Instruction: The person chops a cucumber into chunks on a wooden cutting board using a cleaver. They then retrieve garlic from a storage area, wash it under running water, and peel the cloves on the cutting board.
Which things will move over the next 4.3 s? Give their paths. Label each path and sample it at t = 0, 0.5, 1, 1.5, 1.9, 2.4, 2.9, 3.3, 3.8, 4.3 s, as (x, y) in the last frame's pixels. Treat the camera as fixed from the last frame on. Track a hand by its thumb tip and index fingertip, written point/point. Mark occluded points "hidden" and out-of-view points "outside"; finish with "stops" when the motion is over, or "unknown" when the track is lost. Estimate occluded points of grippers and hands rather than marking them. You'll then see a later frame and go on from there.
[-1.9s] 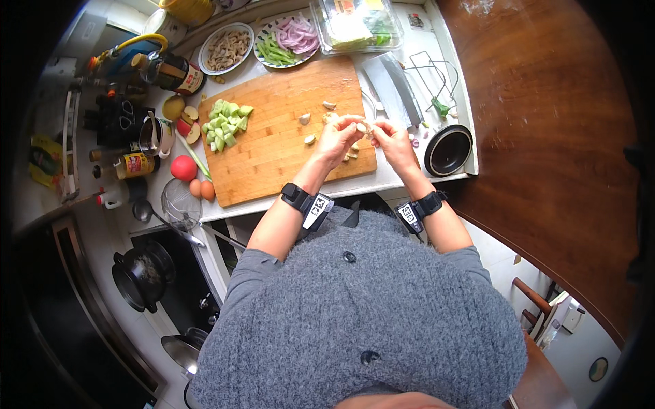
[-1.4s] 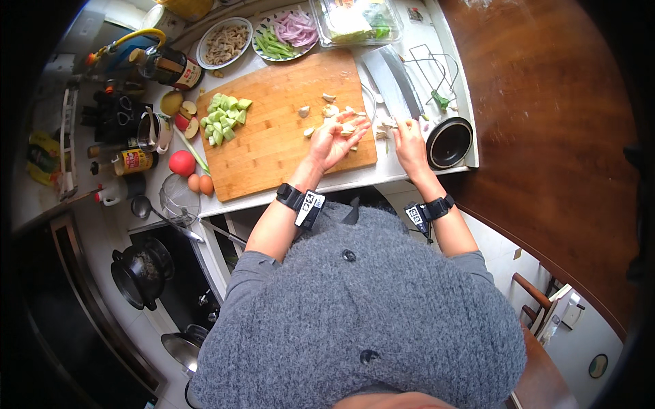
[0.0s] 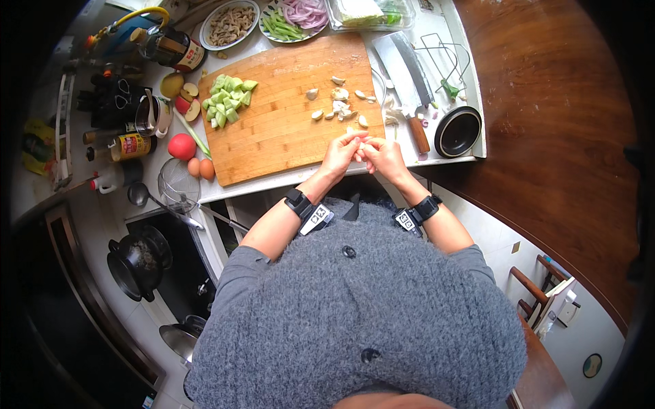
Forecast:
garlic clove: (361, 146) (330, 134) stops
garlic clove: (347, 113) (347, 113) hidden hidden hidden (348, 117) (369, 128) (329, 115) hidden hidden
garlic clove: (340, 106) (340, 106) (340, 106) (340, 106) (340, 106) (340, 106) (340, 106) (340, 106) (340, 83) (356, 98)
left hand: (360, 138)/(367, 134) (335, 131)/(339, 122) (325, 140)/(332, 126) (320, 118)/(317, 114) (322, 116)/(320, 106) (345, 121)/(348, 114) (360, 128)/(366, 123) (325, 108)/(324, 103) (340, 91)/(338, 82) (347, 93)/(352, 85)
right hand: (363, 145)/(358, 152) (391, 125)/(390, 112) (337, 123)/(337, 114) (327, 113)/(329, 111) (327, 113)/(332, 113) (349, 119)/(349, 119) (376, 125)/(371, 125) (347, 100)/(357, 102) (344, 94)/(345, 100) (362, 106)/(360, 105)

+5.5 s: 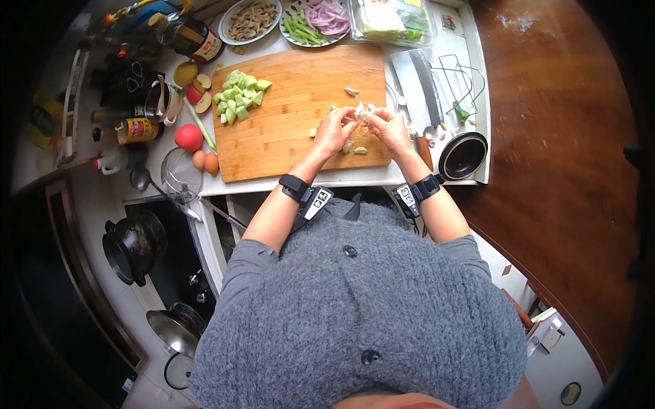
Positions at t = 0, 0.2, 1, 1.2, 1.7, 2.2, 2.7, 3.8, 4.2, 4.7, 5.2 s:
garlic clove: (360, 111) (370, 118) (368, 142) (370, 140) (374, 137) (331, 128) hidden hidden hidden hidden hidden
large garlic clove: (352, 114) (352, 114) (352, 114) (352, 114) (352, 114) (352, 114) (372, 107) (376, 123) (390, 130) (389, 131) (384, 127)
left hand: (358, 122)/(358, 113) (369, 123)/(368, 113) (367, 140)/(367, 123) (366, 139)/(365, 123) (371, 140)/(371, 135) (329, 127)/(332, 121) (357, 114)/(357, 106) (366, 116)/(370, 109) (373, 123)/(376, 118) (374, 115)/(381, 121) (369, 112)/(376, 114)
right hand: (367, 115)/(367, 116) (373, 122)/(372, 120) (371, 145)/(370, 142) (372, 143)/(371, 141) (374, 140)/(372, 141) (402, 140)/(407, 136) (369, 116)/(372, 106) (385, 120)/(380, 124) (380, 126)/(375, 128) (382, 128)/(380, 131) (409, 129)/(412, 129)

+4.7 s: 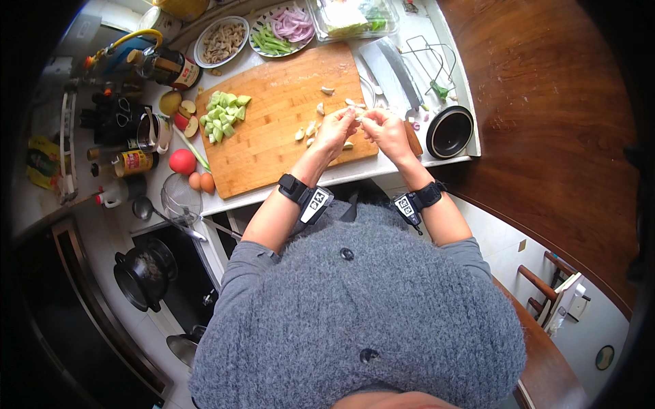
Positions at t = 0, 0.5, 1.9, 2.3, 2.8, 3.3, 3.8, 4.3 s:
large garlic clove: (357, 115) (354, 112) (360, 119) (364, 125) (363, 130) (369, 121) (368, 114) (371, 128)
left hand: (353, 109)/(362, 113) (348, 107)/(356, 107) (360, 122)/(363, 107) (359, 125)/(363, 119) (363, 126)/(368, 124) (367, 119)/(368, 115) (368, 116)/(366, 111) (368, 132)/(367, 123)
right hand: (362, 119)/(361, 122) (391, 117)/(395, 116) (379, 121)/(380, 118) (364, 129)/(364, 131) (364, 131)/(362, 130) (370, 124)/(369, 128) (372, 119)/(368, 118) (377, 131)/(378, 128)

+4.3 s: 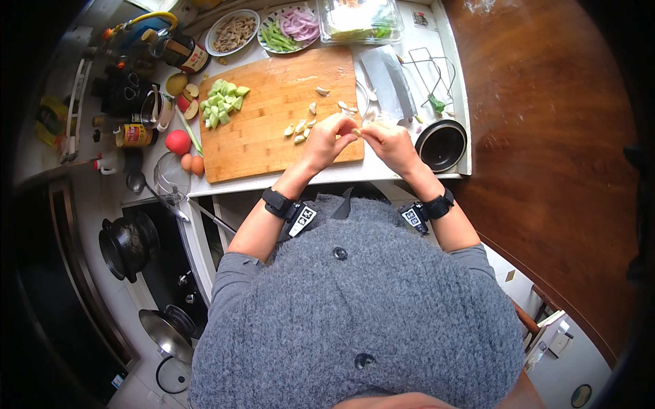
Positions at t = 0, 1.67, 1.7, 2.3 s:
large garlic clove: (357, 132) (344, 129) stops
left hand: (355, 136)/(355, 127) (342, 129)/(345, 124) (341, 129)/(344, 124) (347, 133)/(345, 128)
right hand: (363, 135)/(365, 132) (375, 128)/(382, 129) (379, 126)/(386, 127) (350, 134)/(355, 135)

